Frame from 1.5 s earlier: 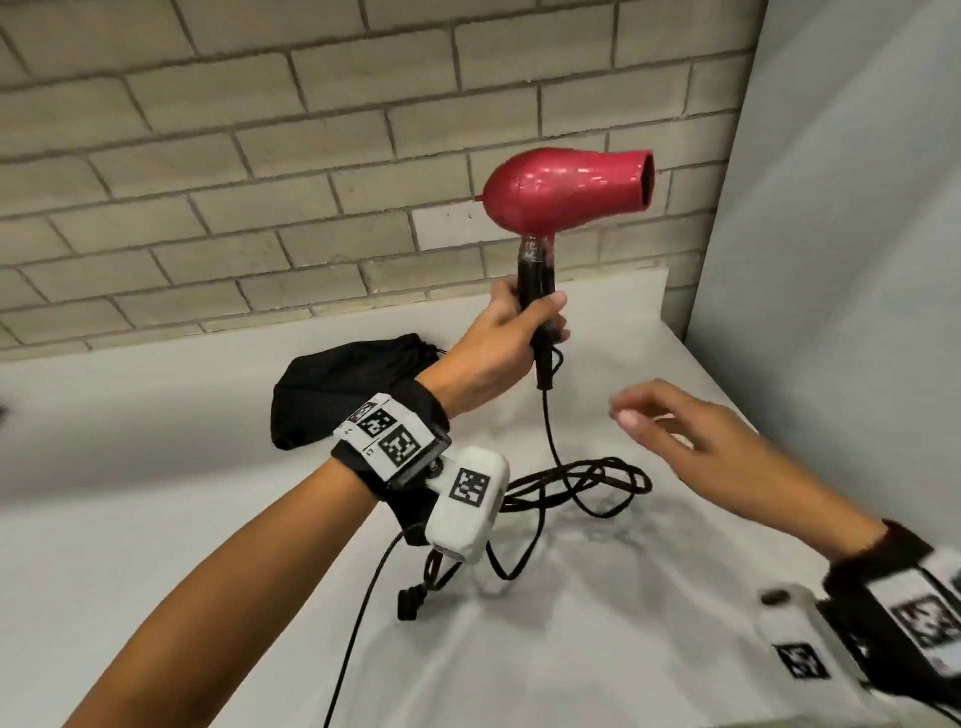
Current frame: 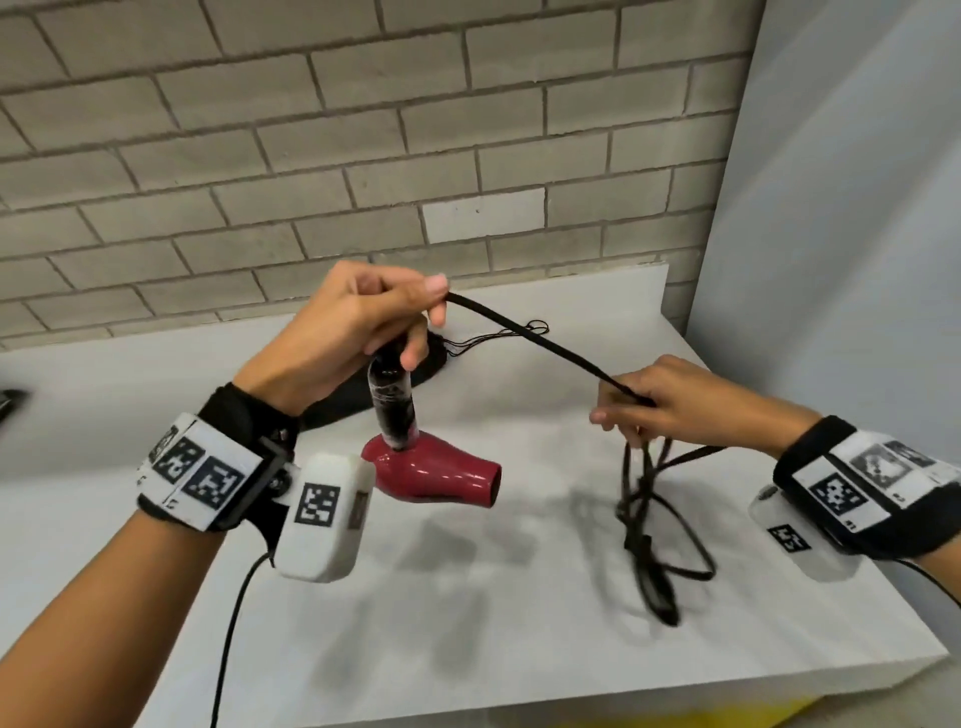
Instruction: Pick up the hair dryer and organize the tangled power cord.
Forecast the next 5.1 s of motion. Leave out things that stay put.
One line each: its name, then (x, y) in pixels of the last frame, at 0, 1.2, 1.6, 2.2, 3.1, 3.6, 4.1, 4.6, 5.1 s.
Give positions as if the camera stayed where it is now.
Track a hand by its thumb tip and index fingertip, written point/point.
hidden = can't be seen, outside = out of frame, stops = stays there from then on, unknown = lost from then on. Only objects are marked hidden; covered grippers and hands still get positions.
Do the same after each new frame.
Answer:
red hair dryer: (420, 458) (434, 500) (501, 527) (497, 534) (472, 535) (420, 551) (343, 546) (426, 510) (415, 523)
black power cord: (638, 450) (611, 297) (539, 301) (499, 318) (516, 346) (561, 360) (569, 444) (530, 502) (596, 505)
left hand: (445, 283)/(438, 325) (516, 309)/(464, 343) (542, 357)/(547, 374) (482, 336)/(500, 356) (505, 354)/(506, 372) (462, 392)/(477, 369) (410, 378)/(421, 386) (475, 306)/(457, 357) (441, 346)/(436, 378)
right hand: (590, 418)/(605, 428) (647, 330)/(615, 315) (605, 342)/(566, 309) (549, 476)/(522, 460) (566, 430)/(605, 423) (740, 366)/(783, 373) (760, 416)/(783, 405) (477, 394)/(474, 395) (593, 409)/(606, 434)

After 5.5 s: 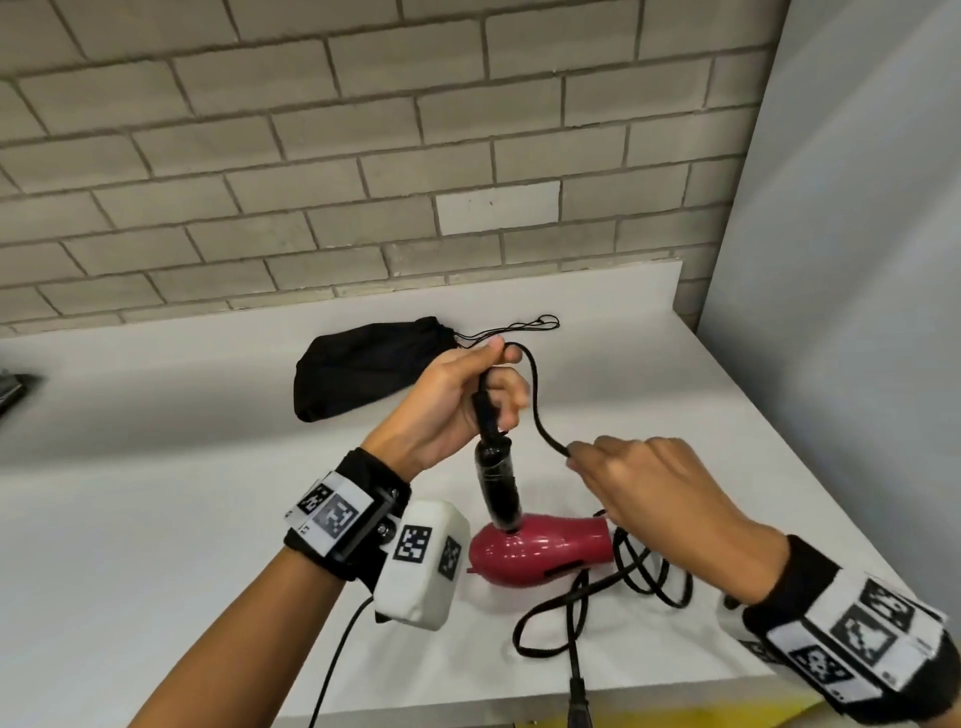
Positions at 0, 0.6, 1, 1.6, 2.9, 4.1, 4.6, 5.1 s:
red hair dryer: (522, 540) (523, 553) (481, 530) (392, 463) (461, 534) (528, 496) (476, 498) (440, 469)
black power cord: (601, 563) (609, 546) (619, 538) (558, 462) (522, 436) (660, 382) (641, 370) (631, 398)
left hand: (504, 339)/(513, 365) (553, 385)/(567, 415) (581, 398)/(570, 450) (436, 278)/(413, 315) (486, 320)/(474, 352) (595, 394)/(573, 371) (538, 384)/(521, 387) (528, 370)/(486, 374)
right hand: (603, 493)/(605, 486) (536, 435)/(532, 399) (531, 430)/(555, 391) (648, 424)/(608, 416) (479, 485)/(476, 469) (657, 360)/(659, 382) (742, 329)/(712, 354) (745, 327)/(748, 368)

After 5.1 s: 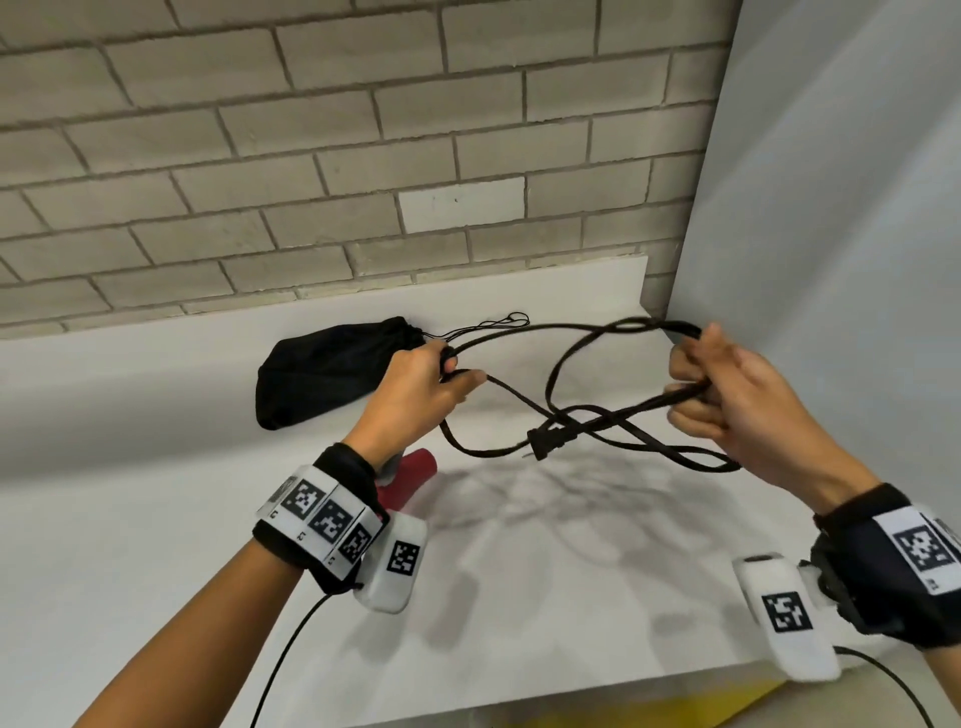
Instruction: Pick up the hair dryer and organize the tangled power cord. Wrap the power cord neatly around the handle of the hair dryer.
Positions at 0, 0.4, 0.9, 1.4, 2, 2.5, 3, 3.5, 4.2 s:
red hair dryer: (402, 477) (484, 509) (479, 526) (423, 518) (393, 456) (315, 429) (380, 476) (440, 498) (516, 578)
black power cord: (593, 398) (588, 365) (624, 393) (605, 402) (589, 373) (613, 404) (574, 507) (634, 504) (613, 583)
left hand: (491, 371)/(447, 377) (599, 419)/(532, 388) (567, 453)/(524, 414) (513, 393)/(491, 418) (432, 296)/(399, 319) (252, 237)/(230, 272) (383, 282)/(343, 315) (446, 299)/(430, 341) (532, 369)/(530, 401)
right hand: (700, 324)/(704, 364) (607, 332)/(619, 335) (701, 282)/(678, 284) (697, 323)/(704, 317) (672, 406)/(691, 398) (761, 491)/(806, 498) (689, 454)/(667, 453) (629, 434)/(629, 429) (560, 477)/(534, 492)

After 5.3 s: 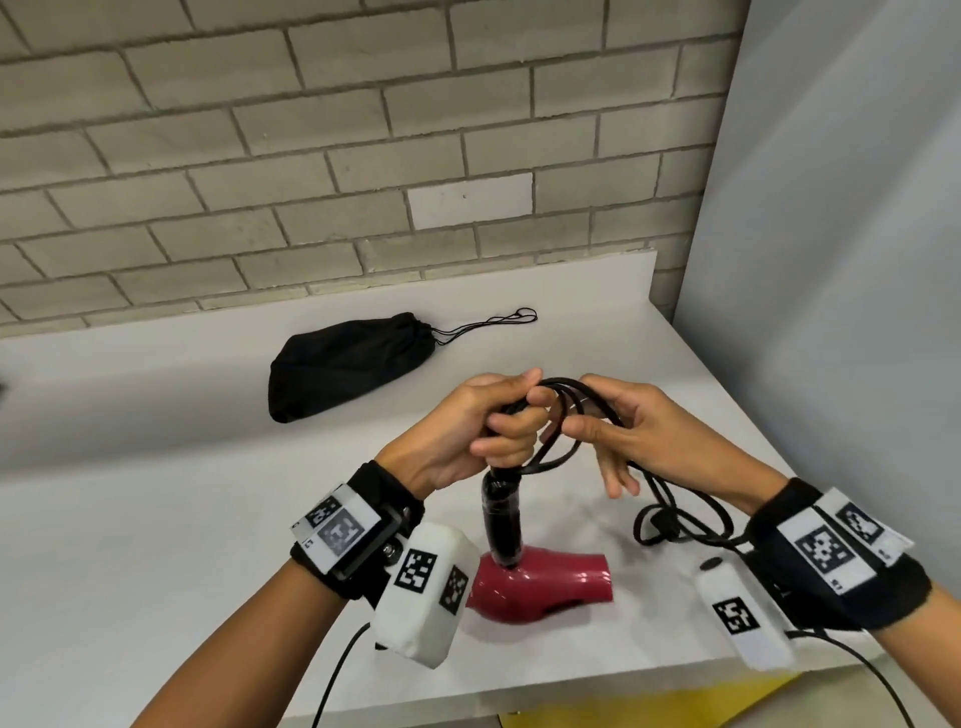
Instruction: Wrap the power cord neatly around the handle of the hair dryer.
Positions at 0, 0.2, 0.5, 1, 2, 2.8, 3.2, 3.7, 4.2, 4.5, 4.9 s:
red hair dryer: (526, 575) (458, 460) (406, 415) (359, 407) (534, 520) (369, 454) (435, 489) (461, 506) (485, 519) (500, 531) (520, 563)
black power cord: (638, 473) (594, 412) (554, 361) (610, 370) (641, 377) (577, 378) (619, 445) (637, 453) (594, 426) (540, 444) (635, 517)
left hand: (544, 374)/(534, 404) (416, 282)/(400, 304) (300, 219)/(295, 240) (269, 223)/(270, 247) (573, 373)/(547, 361) (481, 364)/(444, 358) (511, 333)/(460, 345) (529, 319)/(506, 378) (469, 296)/(468, 326) (515, 339)/(515, 361) (556, 381)/(555, 434)
right hand: (559, 423)/(546, 406) (611, 468)/(602, 450) (655, 484)/(660, 438) (731, 465)/(739, 475) (673, 356)/(664, 351) (744, 401)/(744, 397) (705, 497)/(724, 414) (636, 343)/(639, 350) (608, 454)/(602, 443) (592, 485)/(550, 490) (487, 435)/(537, 356)

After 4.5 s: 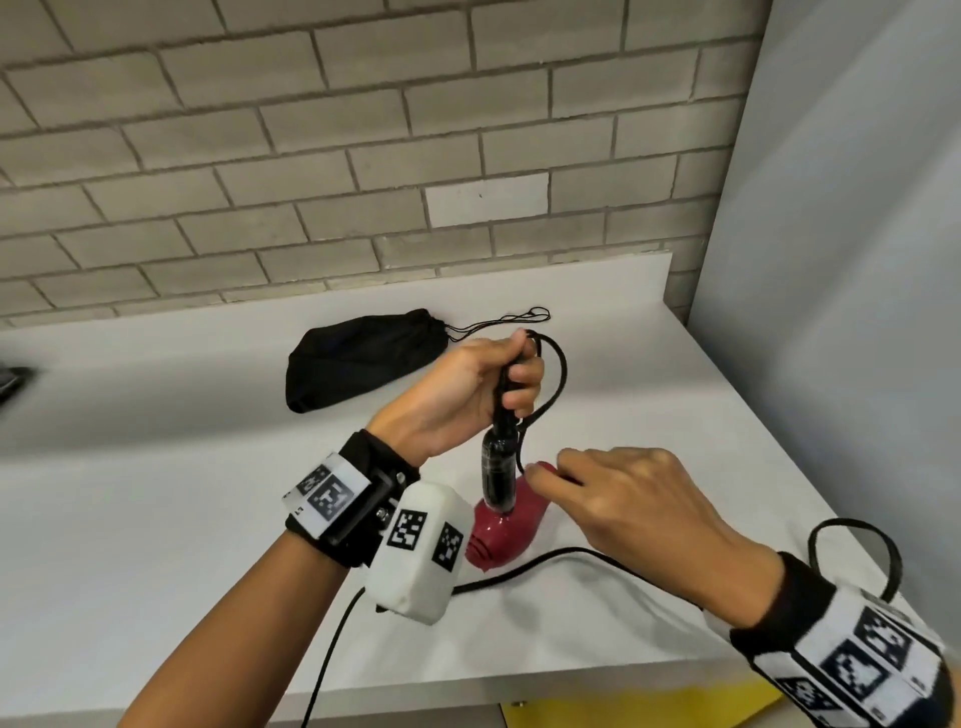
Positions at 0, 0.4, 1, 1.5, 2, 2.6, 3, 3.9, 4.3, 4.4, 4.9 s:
red hair dryer: (506, 518) (525, 549) (531, 556) (548, 564) (492, 536) (507, 542) (514, 576) (332, 487) (457, 519) (494, 524) (527, 542)
black power cord: (548, 435) (638, 507) (577, 430) (572, 421) (528, 396) (550, 437) (564, 464) (437, 340) (500, 375) (504, 384) (542, 407)
left hand: (526, 333)/(525, 353) (565, 375)/(562, 425) (551, 362)/(536, 400) (545, 348)/(547, 380) (480, 341)/(480, 370) (514, 354)/(516, 374) (569, 416)/(565, 465) (317, 292)/(310, 329) (453, 311)/(445, 349) (473, 318)/(469, 353) (524, 347)/(527, 379)
right hand: (598, 478)/(557, 481) (496, 423)/(546, 349) (571, 376)/(556, 405) (562, 359)/(541, 379) (651, 435)/(666, 467) (590, 539)/(557, 537) (557, 421)/(549, 419) (825, 432)/(805, 419) (582, 386)/(555, 333) (525, 366)/(516, 351) (555, 356)/(529, 381)

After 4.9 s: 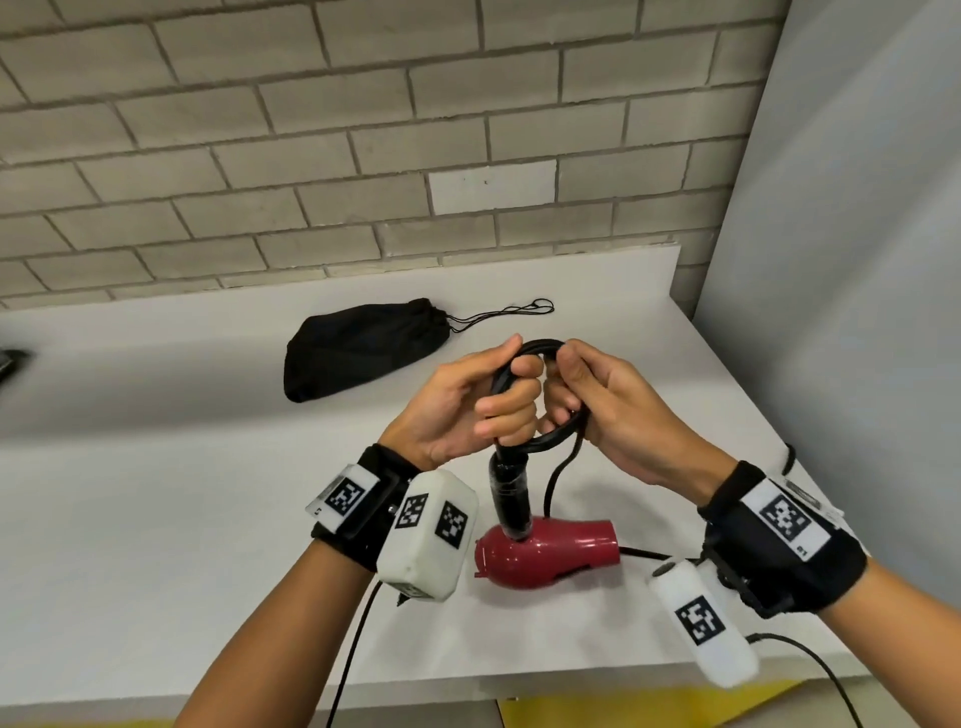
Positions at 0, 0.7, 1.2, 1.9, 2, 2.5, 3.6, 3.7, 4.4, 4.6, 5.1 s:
red hair dryer: (530, 545) (549, 540) (553, 535) (554, 560) (557, 562) (487, 533) (515, 552) (522, 565) (511, 558) (514, 561) (556, 583)
black power cord: (548, 405) (564, 392) (547, 377) (587, 456) (595, 456) (503, 412) (541, 407) (546, 418) (567, 478) (578, 477) (557, 440)
left hand: (530, 342)/(533, 376) (537, 332)/(534, 359) (509, 323)/(510, 346) (595, 403)/(607, 441) (613, 400)/(615, 451) (477, 352)/(463, 393) (505, 358)/(510, 376) (522, 372)/(528, 388) (565, 458)/(567, 486) (570, 403)/(563, 473) (524, 359)/(527, 425)
right hand: (563, 353)/(534, 378) (597, 398)/(590, 415) (643, 507)/(634, 485) (551, 463)/(558, 411) (554, 459)/(571, 407) (778, 373)/(764, 372) (625, 570)/(575, 487) (636, 566)/(569, 508) (514, 482)/(548, 434) (520, 442)/(541, 406) (555, 382)/(555, 419)

